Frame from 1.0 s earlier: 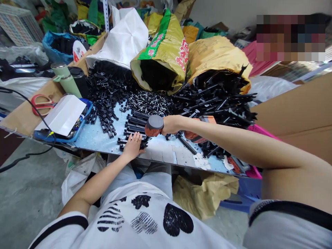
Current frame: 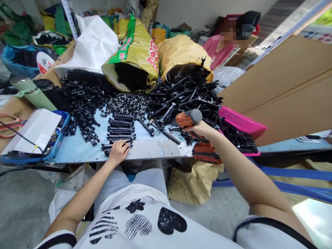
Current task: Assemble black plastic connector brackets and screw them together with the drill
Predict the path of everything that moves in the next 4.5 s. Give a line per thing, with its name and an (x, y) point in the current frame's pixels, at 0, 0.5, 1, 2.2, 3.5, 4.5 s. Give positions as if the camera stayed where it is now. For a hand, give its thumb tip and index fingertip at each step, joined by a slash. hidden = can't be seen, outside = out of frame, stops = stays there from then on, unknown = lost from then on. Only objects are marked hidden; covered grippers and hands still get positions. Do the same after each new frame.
orange and grey cordless drill: (198, 136) (191, 134) stops
small hammer with black grip: (166, 133) (166, 133) (166, 133) (166, 133) (150, 152) (168, 135)
left hand: (129, 148)/(129, 144) (112, 148)/(110, 146) (110, 144)/(107, 142) (125, 144)/(126, 150) (126, 150)/(131, 145) unknown
right hand: (182, 130)/(181, 128) (182, 120)/(190, 122) (135, 119)/(135, 117) (136, 136)/(134, 148) (158, 158)/(160, 162) unknown

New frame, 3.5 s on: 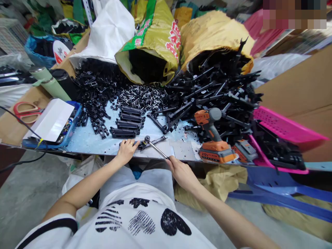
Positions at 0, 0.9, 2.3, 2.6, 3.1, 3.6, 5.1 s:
small hammer with black grip: (160, 151) (182, 134) stops
bunch of assembled black brackets: (129, 124) hidden (82, 194) (78, 195) hidden hidden hidden

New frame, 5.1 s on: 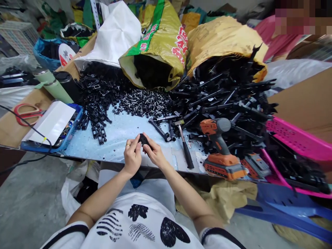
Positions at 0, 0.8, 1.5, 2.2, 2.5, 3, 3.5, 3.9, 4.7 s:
short black plastic connector: (140, 140) (135, 137) (144, 151) (143, 137) (133, 153) (141, 145) (140, 147) (140, 148) (135, 141)
flat black link with slotted ends: (145, 140) (149, 137) (152, 151) (150, 139) (159, 157) (165, 146) (159, 147) (157, 148) (154, 142)
left hand: (138, 143)/(139, 134) (137, 139)/(140, 133) (140, 156)/(146, 151) (140, 138)/(145, 130) (126, 148)/(129, 149) (141, 141)/(144, 143) (142, 139)/(146, 143) (142, 139)/(146, 142) (136, 144)/(137, 140)
right hand: (144, 145)/(142, 133) (150, 142)/(146, 130) (153, 154)/(152, 144) (150, 143)/(149, 128) (169, 155)/(159, 152) (165, 130)/(155, 138) (160, 134)/(153, 141) (158, 136)/(150, 143) (152, 145)/(154, 136)

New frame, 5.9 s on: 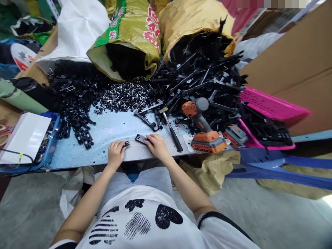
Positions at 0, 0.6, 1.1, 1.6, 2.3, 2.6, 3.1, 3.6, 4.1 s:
orange and grey cordless drill: (202, 124) (202, 124) (199, 122) (195, 118) (192, 120) stops
flat black link with slotted ends: (144, 140) (151, 141) stops
left hand: (125, 146)/(126, 140) (126, 146)/(125, 141) (130, 147)/(126, 141) (130, 147)/(127, 141) (128, 147)/(126, 142) (128, 148)/(127, 144) (128, 148)/(127, 144) (128, 148)/(127, 144) (124, 142)/(127, 149)
right hand: (146, 141)/(145, 136) (259, 155)/(255, 150) (203, 145)/(221, 138) (197, 141)/(214, 134) (204, 146)/(207, 147) (196, 140)/(209, 133) (135, 141)/(138, 139) (134, 146)/(131, 147) (136, 135)/(137, 136)

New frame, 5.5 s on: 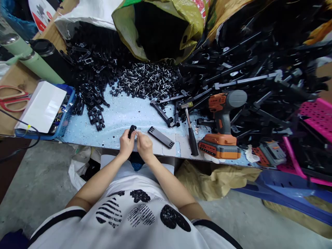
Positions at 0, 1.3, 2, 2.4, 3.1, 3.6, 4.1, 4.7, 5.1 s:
short black plastic connector: (132, 131) (138, 133) (140, 132) (141, 131) (138, 131) (138, 132) (140, 134) (137, 131) (142, 130)
flat black link with slotted ends: (161, 138) (161, 138) (161, 138) (161, 138) (161, 138) (161, 138) (165, 129) (149, 135) (149, 134)
left hand: (135, 131)/(134, 134) (137, 132)/(138, 139) (139, 134)/(141, 135) (141, 134)/(142, 133) (135, 131)/(136, 133) (137, 135)/(138, 130) (139, 138)/(140, 131) (138, 133)/(139, 125) (140, 133)/(143, 125)
right hand: (139, 136)/(136, 133) (146, 136)/(144, 138) (145, 134)/(142, 135) (146, 134)/(146, 136) (155, 128)/(155, 130) (201, 130)/(196, 127) (163, 131)/(167, 124) (148, 132)/(144, 122) (149, 138)/(146, 124)

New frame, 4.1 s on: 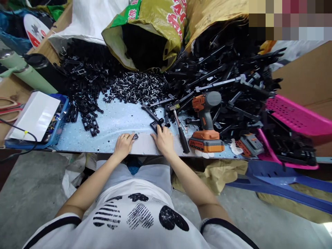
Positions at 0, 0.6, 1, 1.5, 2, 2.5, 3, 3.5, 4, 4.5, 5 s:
short black plastic connector: (134, 137) (131, 133) (135, 132) (129, 132) (124, 137) (119, 141) (118, 141) (126, 146) (126, 146) (126, 146) (124, 140)
flat black link with slotted ends: (157, 130) (142, 137) (142, 136) (138, 137) (136, 138) (133, 141) (131, 140) (134, 137) stops
long black forked bracket arm: (161, 103) (161, 103) (161, 103) (160, 102) (153, 115) (150, 145) (147, 142) (156, 139) (156, 139) (153, 139) (157, 139)
left hand: (133, 140)/(134, 134) (131, 135)/(133, 128) (133, 134)/(136, 127) (133, 136)/(137, 128) (137, 141)/(139, 134) (148, 150)/(144, 136) (147, 148)/(143, 138) (125, 101)/(126, 100) (120, 131)/(117, 137) (123, 133)/(119, 135) (145, 147)/(142, 137)
right hand: (155, 132)/(158, 126) (141, 133)/(137, 125) (142, 139)/(139, 126) (153, 109)/(155, 104) (157, 119)/(157, 112) (151, 147)/(154, 144) (152, 144)/(154, 141) (160, 105)/(159, 105) (150, 127)/(148, 125) (147, 135)/(146, 136) (150, 143)/(146, 133)

